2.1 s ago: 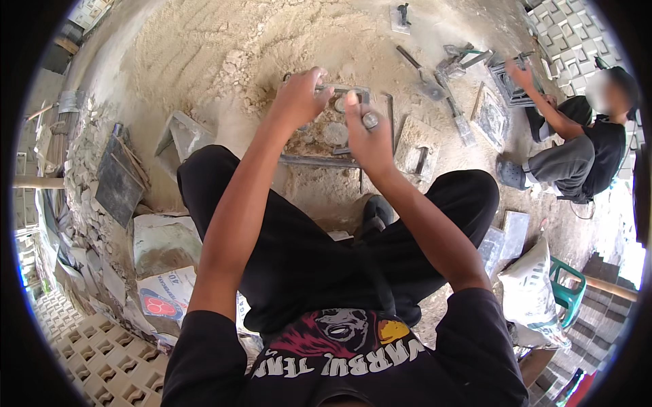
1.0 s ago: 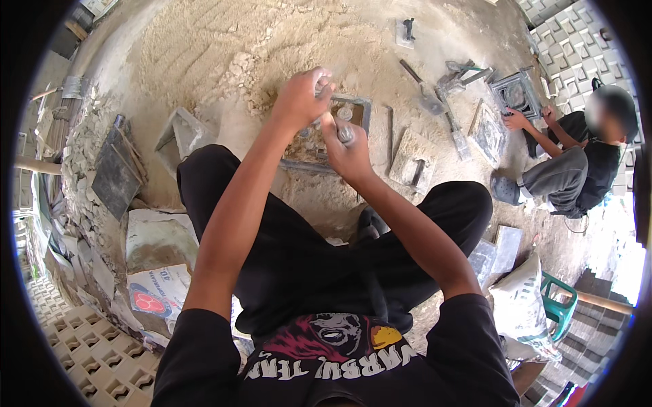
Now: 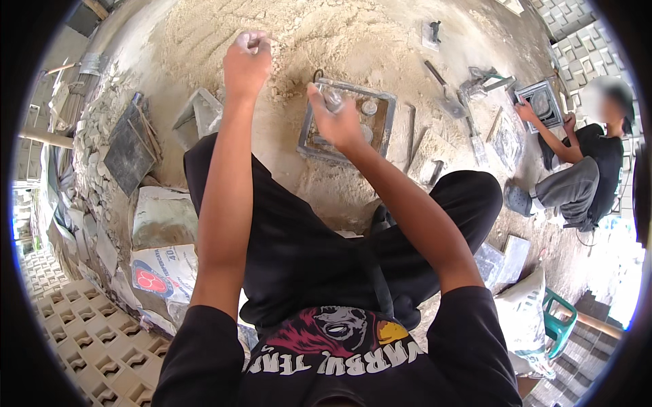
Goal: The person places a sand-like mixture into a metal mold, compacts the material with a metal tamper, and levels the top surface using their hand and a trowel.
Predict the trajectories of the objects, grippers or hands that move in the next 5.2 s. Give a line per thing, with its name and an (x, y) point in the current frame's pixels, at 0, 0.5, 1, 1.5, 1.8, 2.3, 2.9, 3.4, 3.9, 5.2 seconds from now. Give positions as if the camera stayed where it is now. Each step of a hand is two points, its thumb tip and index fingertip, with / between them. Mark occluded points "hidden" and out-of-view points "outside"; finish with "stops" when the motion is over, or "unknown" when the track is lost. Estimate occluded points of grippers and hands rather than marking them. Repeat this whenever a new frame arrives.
metal hand tamper: (333, 103) (324, 94) (315, 111) (328, 108) (327, 106) (361, 105) (374, 111) (376, 119) (392, 127) (393, 130)
left hand: (265, 40)/(261, 37) (262, 36)/(255, 31) (270, 38)/(266, 34) (271, 37)/(262, 32) (275, 35)/(268, 29) (289, 38)/(282, 33) (298, 42)/(290, 37) (305, 44)/(297, 40) (318, 44)/(309, 40) (340, 49)/(331, 45)
right hand: (307, 79)/(314, 105) (305, 77)/(307, 99) (295, 92)/(302, 114) (307, 89)/(310, 112) (311, 90)/(315, 111) (345, 81)/(343, 99) (362, 81)/(359, 112) (375, 82)/(372, 109) (389, 91)/(383, 118) (396, 93)/(385, 119)

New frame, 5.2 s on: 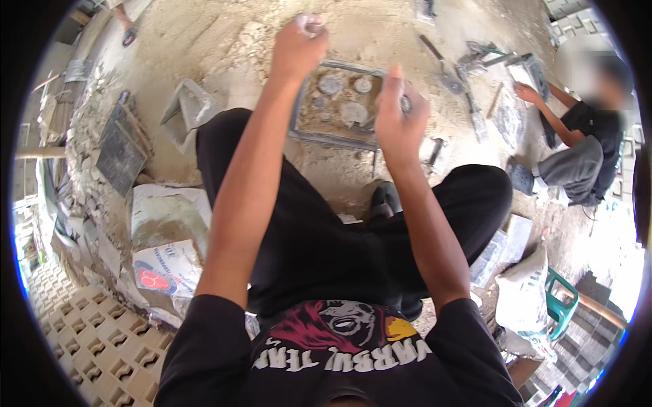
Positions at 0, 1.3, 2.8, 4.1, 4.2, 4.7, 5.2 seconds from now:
metal hand tamper: (390, 112) (297, 91) (325, 70) (320, 51) (320, 47) (320, 34) (327, 31)
left hand: (328, 26)/(319, 22) (246, 28)/(242, 26) (270, 15)/(265, 18) (267, 12)/(263, 13) (263, 13)/(258, 14) (270, 12)/(266, 14) (274, 14)/(269, 16)
right hand: (393, 71)/(380, 100) (267, 68)/(280, 95) (300, 47)/(305, 81) (313, 16)/(312, 37) (312, 13)/(312, 35) outside/(313, 15) outside/(323, 12)

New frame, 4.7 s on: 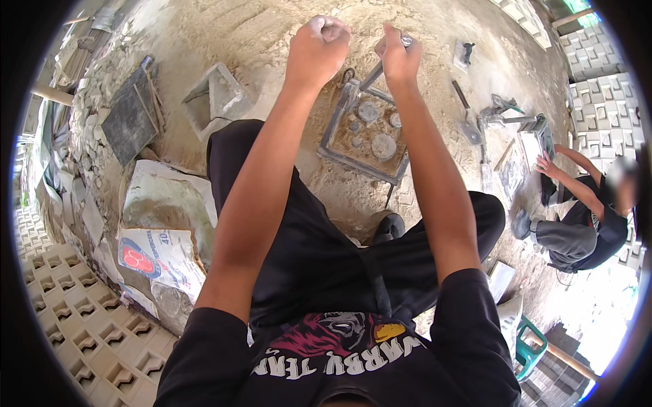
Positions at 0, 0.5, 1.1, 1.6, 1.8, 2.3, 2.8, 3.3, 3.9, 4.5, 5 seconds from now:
metal hand tamper: (383, 65) (386, 63) (383, 91) (387, 89) (387, 95) (383, 120) (383, 113) (370, 109) (385, 82) (380, 75) (382, 65)
left hand: (350, 30)/(340, 29) (353, 33)/(342, 32) (353, 32)/(342, 30) (351, 34)/(341, 32) (349, 36)/(339, 35) (360, 35)/(350, 32) (364, 40)/(353, 38) (347, 33)/(339, 32) (342, 34)/(333, 29) (336, 36)/(326, 33) (329, 30)/(320, 29)
right hand: (387, 26)/(382, 45) (397, 26)/(389, 44) (384, 49)/(377, 68) (373, 59)/(364, 79) (370, 69)/(363, 88) (360, 99)/(366, 120) (370, 89)/(364, 108) (362, 84)/(356, 109) (379, 51)/(368, 76) (389, 30)/(379, 55) (399, 18)/(388, 42)

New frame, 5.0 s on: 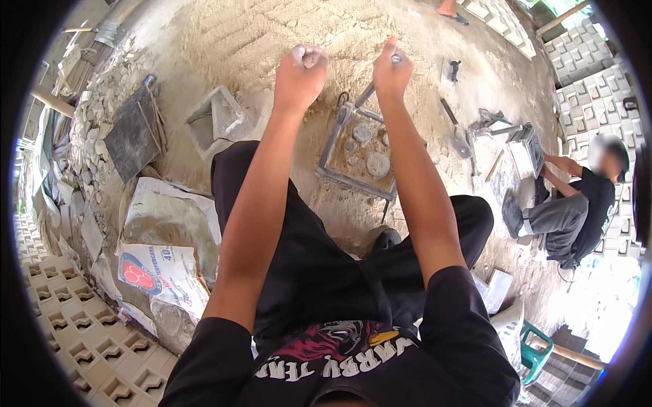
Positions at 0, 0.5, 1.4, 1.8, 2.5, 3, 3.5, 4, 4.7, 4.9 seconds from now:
metal hand tamper: (375, 83) (384, 82) (384, 81) (388, 83) (413, 102) (428, 116) (431, 119) (411, 97) (407, 119) (409, 126)
left hand: (327, 53)/(319, 52) (325, 52)/(319, 52) (329, 140)/(322, 152) (326, 140)/(323, 162) (325, 134)/(319, 155) (326, 131)/(315, 151) (324, 131)/(315, 149) (326, 130)/(318, 150) stops
right hand: (389, 39)/(379, 62) (387, 42)/(379, 68) (382, 48)/(377, 70) (376, 65)/(380, 86) (405, 83)/(406, 103) (425, 96)/(426, 117) (440, 94)/(433, 114) (410, 71)/(408, 95) (421, 97)/(410, 122) (421, 102)/(410, 127)

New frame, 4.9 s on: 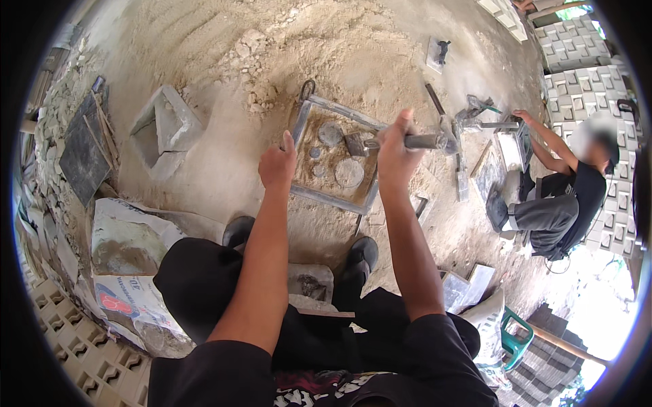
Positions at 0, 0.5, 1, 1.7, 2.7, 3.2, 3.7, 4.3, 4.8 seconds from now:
metal hand tamper: (388, 142) (386, 153) (366, 147) (355, 149) (373, 173) (362, 161) (342, 114) (331, 92) (353, 81)
right hand: (406, 111)/(390, 143) (393, 130)/(390, 158) (368, 121)/(371, 152) (360, 117)/(356, 148) (423, 144)/(394, 179) (396, 128)/(382, 169) (371, 62)/(356, 101) (336, 44)/(335, 68) (382, 23)/(371, 62)

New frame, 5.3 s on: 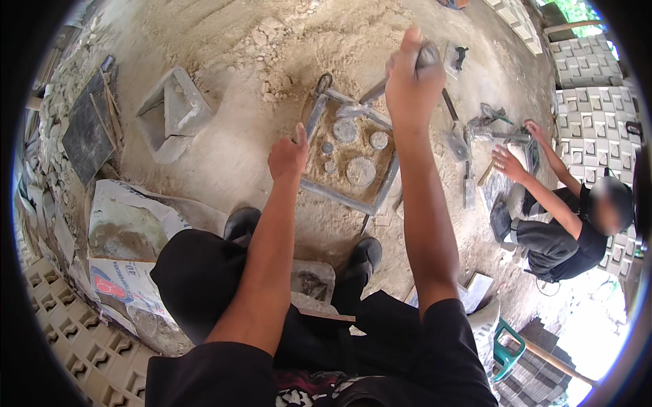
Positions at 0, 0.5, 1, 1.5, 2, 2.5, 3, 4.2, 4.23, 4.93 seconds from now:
metal hand tamper: (386, 83) (405, 106) (418, 119) (435, 132) (434, 136) (403, 117) (408, 110) (384, 169) (384, 174) (371, 210)
right hand: (408, 35)/(400, 65) (421, 75)/(406, 94) (445, 86)/(436, 119) (471, 107)/(448, 129) (453, 109)/(438, 130) (391, 90)/(409, 121) (422, 72)/(424, 109) (422, 138)/(405, 176) (421, 146)/(404, 184) (366, 211)/(380, 217)

